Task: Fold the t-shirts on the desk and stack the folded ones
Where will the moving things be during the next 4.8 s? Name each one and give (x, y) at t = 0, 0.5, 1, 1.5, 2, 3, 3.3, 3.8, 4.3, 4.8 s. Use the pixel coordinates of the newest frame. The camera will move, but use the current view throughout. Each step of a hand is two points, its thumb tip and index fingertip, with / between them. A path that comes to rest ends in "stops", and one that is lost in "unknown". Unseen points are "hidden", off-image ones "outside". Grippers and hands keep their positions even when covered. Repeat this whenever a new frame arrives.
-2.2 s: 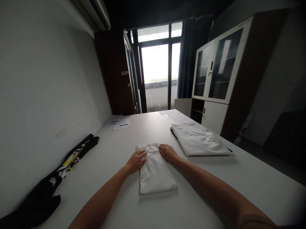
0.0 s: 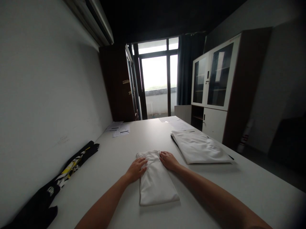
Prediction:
white t-shirt: (155, 175) (155, 175) (155, 175) (155, 175) (153, 173) (151, 172) (153, 173) (153, 170) (150, 166) (149, 159)
left hand: (147, 168)/(149, 161) (146, 167)/(148, 161) (143, 165)/(144, 159) (141, 163)/(140, 156) (142, 164)/(143, 157) (141, 163)/(143, 158) (150, 172)/(155, 167) (168, 202)/(173, 186) (157, 187)/(164, 180) (151, 175)/(153, 170)

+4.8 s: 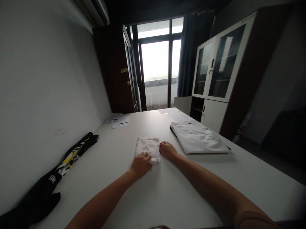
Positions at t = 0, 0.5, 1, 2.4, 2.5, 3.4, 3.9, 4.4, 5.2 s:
white t-shirt: (148, 150) (147, 147) (152, 159) hidden hidden (197, 136) (197, 137) (195, 134) (199, 136)
left hand: (150, 164)/(152, 160) (148, 152)/(147, 158) (162, 172)/(162, 175) (157, 167)/(161, 165) (158, 168)/(161, 165) (157, 169)/(161, 166) (157, 169)/(161, 166) (157, 169)/(161, 165) (137, 153)/(138, 147)

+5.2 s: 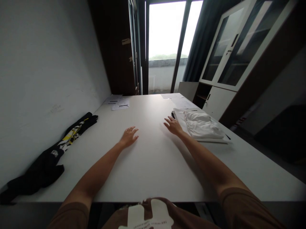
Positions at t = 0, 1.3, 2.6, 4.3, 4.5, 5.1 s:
black t-shirt with yellow and white print: (62, 146) (88, 143) (147, 159) (154, 153) (153, 155) (157, 154)
left hand: (136, 136)/(138, 130) (105, 128)/(107, 128) (138, 128)/(138, 129) (165, 133)/(157, 136) (159, 128)/(149, 131) (147, 130)/(141, 131)
right hand: (164, 124)/(164, 120) (151, 135)/(149, 132) (155, 124)/(152, 123) unknown

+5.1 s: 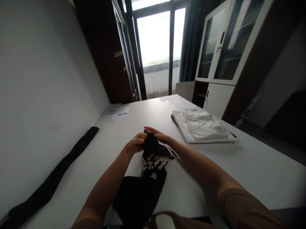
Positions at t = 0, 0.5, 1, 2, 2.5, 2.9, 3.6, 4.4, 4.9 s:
black t-shirt with yellow and white print: (151, 172) (151, 169) (144, 164) (143, 167) (144, 165) (145, 156) (146, 158) (136, 147) (135, 146)
left hand: (144, 140)/(139, 141) (143, 135)/(134, 136) (123, 126)/(127, 125) (144, 141)/(144, 141) (139, 131)/(139, 132) (131, 134)/(129, 140) (150, 146)/(154, 144) (133, 137)/(131, 143) (129, 136)/(128, 141)
right hand: (149, 137)/(145, 130) (163, 120)/(163, 123) (155, 119)/(157, 123) (152, 138)/(148, 136) (156, 125)/(156, 128) (168, 122)/(167, 124) (163, 128)/(162, 124) (152, 132)/(151, 130) (146, 154)/(144, 151)

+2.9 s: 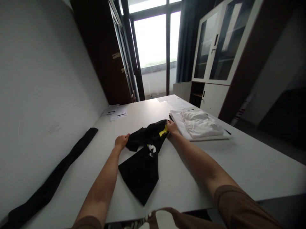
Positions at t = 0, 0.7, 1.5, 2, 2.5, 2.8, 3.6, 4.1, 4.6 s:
black t-shirt with yellow and white print: (145, 155) (146, 157) (136, 147) (135, 146) (141, 142) (146, 137) (148, 141) (148, 142) (149, 151)
left hand: (130, 134)/(129, 140) (150, 144)/(154, 143) (133, 137)/(131, 142) (128, 135)/(128, 141) (135, 135)/(136, 137) (143, 146)/(144, 145) (144, 145)/(146, 149) (152, 157)/(162, 157) (148, 160)/(152, 164)
right hand: (167, 121)/(166, 123) (162, 128)/(161, 124) (151, 131)/(150, 130) (146, 153)/(144, 150) (150, 137)/(148, 137) (156, 126)/(155, 128) (160, 126)/(161, 128) (158, 129)/(159, 129) (153, 136)/(152, 131)

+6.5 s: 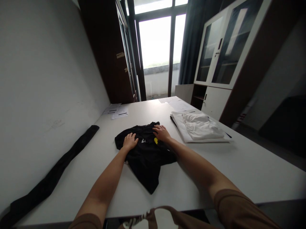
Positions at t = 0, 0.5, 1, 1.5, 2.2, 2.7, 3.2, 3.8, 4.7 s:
black t-shirt with yellow and white print: (145, 150) (145, 150) (145, 150) (144, 145) (144, 145) (144, 145) (142, 144) (139, 142) (140, 139)
left hand: (138, 139)/(135, 134) (138, 139)/(135, 134) (137, 138)/(135, 134) (131, 137)/(128, 134) (148, 144)/(147, 141) (143, 141)/(140, 137) (141, 140)/(137, 134) (136, 137)/(132, 132) (135, 133)/(131, 130)
right hand: (154, 133)/(152, 129) (152, 135)/(153, 130) (151, 137)/(151, 135) (173, 122)/(173, 120) (156, 132)/(154, 133) (155, 135)/(154, 134) (155, 131)/(154, 132) (154, 132)/(155, 132) (154, 128)/(152, 129)

